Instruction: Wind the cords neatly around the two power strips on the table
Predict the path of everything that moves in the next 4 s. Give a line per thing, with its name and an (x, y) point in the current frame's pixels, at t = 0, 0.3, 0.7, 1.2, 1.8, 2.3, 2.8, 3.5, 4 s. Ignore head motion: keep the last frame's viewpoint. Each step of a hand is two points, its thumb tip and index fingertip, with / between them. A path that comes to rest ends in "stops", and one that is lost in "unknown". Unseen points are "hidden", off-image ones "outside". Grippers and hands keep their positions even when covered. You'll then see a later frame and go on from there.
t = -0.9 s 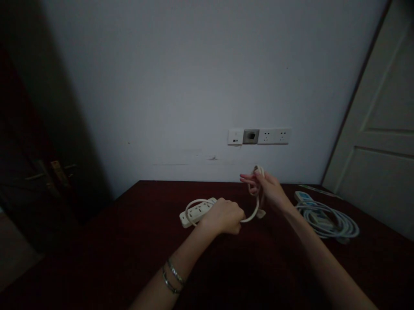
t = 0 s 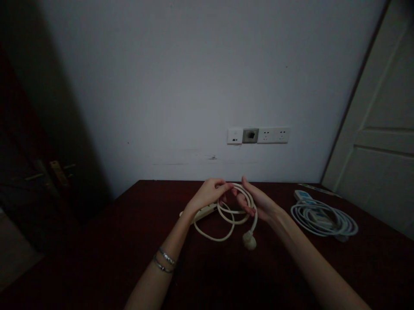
left hand: (233, 185)/(231, 193) (226, 194)/(227, 195) (228, 184)/(232, 183) (227, 179)/(225, 181) (226, 177)/(231, 185) (218, 173)/(229, 186) (213, 168)/(215, 175) (208, 174)/(211, 177) (231, 186)/(231, 189)
right hand: (239, 179)/(234, 197) (246, 175)/(242, 187) (254, 171)/(247, 176) (234, 187)/(234, 178) (241, 176)/(244, 185) (242, 176)/(242, 183) (240, 177)/(236, 190) (247, 180)/(251, 187) (254, 170)/(255, 179)

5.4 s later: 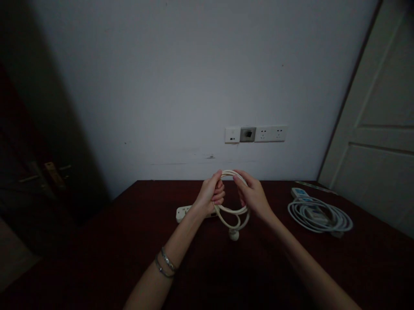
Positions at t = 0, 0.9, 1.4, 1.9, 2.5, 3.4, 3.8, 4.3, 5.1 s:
cream power strip with cord: (217, 208) (217, 209) (215, 209) (231, 197) (215, 210) (231, 190) (219, 202) (221, 214) (221, 222)
left hand: (222, 170)/(219, 187) (220, 168)/(217, 182) (213, 165)/(216, 178) (247, 207)/(248, 212) (242, 223)/(247, 216) (220, 189)/(217, 190) (221, 180)/(219, 190) (223, 181)/(225, 186) (227, 179)/(224, 191)
right hand: (233, 178)/(230, 172) (234, 176)/(240, 187) (239, 172)/(239, 187) (281, 158)/(288, 168) (249, 172)/(251, 173) (239, 178)/(241, 185) (244, 182)/(240, 184) (251, 170)/(245, 183) (244, 167)/(249, 185)

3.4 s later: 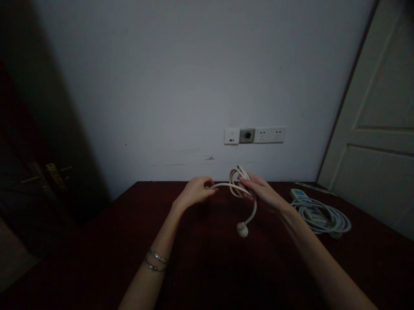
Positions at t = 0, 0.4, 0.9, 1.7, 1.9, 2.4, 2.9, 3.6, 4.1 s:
cream power strip with cord: (230, 191) (218, 202) (219, 215) (220, 222) (218, 222) (218, 225) (217, 218) (215, 216) (216, 214)
left hand: (219, 190)/(216, 191) (220, 181)/(217, 191) (222, 182)/(224, 187) (225, 180)/(223, 191) (224, 177)/(223, 191) (227, 177)/(231, 188) (225, 175)/(229, 170) (208, 164)/(211, 169) (218, 172)/(223, 167)
right hand: (237, 179)/(240, 186) (242, 183)/(238, 185) (249, 171)/(243, 183) (242, 169)/(246, 186) (238, 170)/(245, 189) (238, 172)/(242, 189) (237, 174)/(238, 188) (237, 175)/(238, 186) (251, 170)/(256, 175)

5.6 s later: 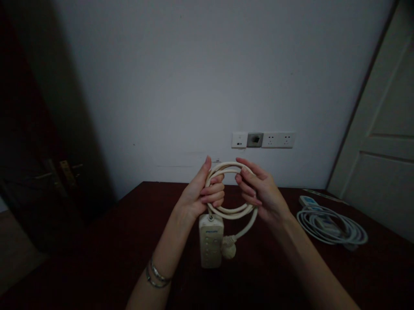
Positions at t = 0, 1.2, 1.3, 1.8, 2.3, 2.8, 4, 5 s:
cream power strip with cord: (218, 218) (222, 219) (222, 219) (222, 218) (214, 214) (211, 208) (222, 222) (213, 214)
left hand: (210, 158)/(212, 184) (229, 165)/(222, 177) (229, 164)/(221, 177) (224, 163)/(217, 176) (208, 158)/(203, 172) (206, 156)/(202, 168) (212, 159)/(207, 175) (204, 156)/(200, 172)
right hand: (242, 169)/(236, 158) (245, 163)/(249, 179) (244, 163)/(249, 180) (240, 171)/(237, 174) (254, 211)/(244, 207) (271, 202)/(262, 196) (242, 184)/(250, 174) (240, 214)/(238, 212)

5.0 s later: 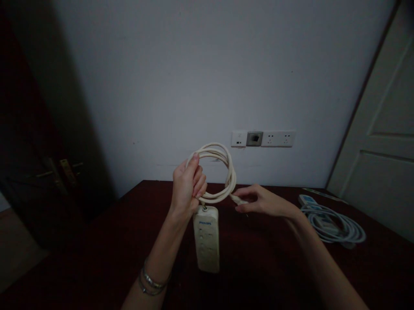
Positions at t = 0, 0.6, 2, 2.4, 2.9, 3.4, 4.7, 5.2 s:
cream power strip with cord: (210, 212) (213, 213) (215, 213) (223, 222) (226, 235) stops
left hand: (201, 155)/(197, 171) (201, 155)/(199, 170) (190, 156)/(193, 169) (199, 168)/(201, 175) (207, 188)/(208, 192) (209, 191)/(211, 192) (216, 193)/(214, 193) (215, 195)/(217, 193)
right hand: (237, 212)/(235, 211) (242, 234)/(230, 220) (228, 213)/(207, 213) (218, 202)/(214, 212) (218, 212)/(222, 228) (223, 213)/(223, 222) (224, 202)/(224, 207) (225, 203)/(224, 205)

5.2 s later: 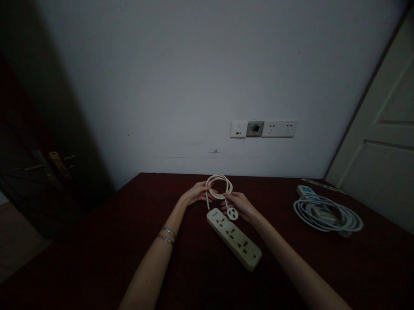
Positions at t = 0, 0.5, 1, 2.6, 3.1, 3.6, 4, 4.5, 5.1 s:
cream power strip with cord: (225, 224) (225, 221) (226, 218) (219, 178) (220, 176) (221, 176) (222, 181) (232, 193) (269, 203)
left hand: (214, 187)/(215, 185) (216, 187)/(217, 182) (204, 170)/(218, 183) unknown
right hand: (223, 195)/(223, 197) (221, 193)/(220, 192) (230, 182)/(228, 182) (228, 190)/(226, 190) (229, 189)/(231, 189) (228, 191)/(229, 189) (228, 191)/(228, 187) (237, 202)/(237, 202) (272, 209)/(272, 210)

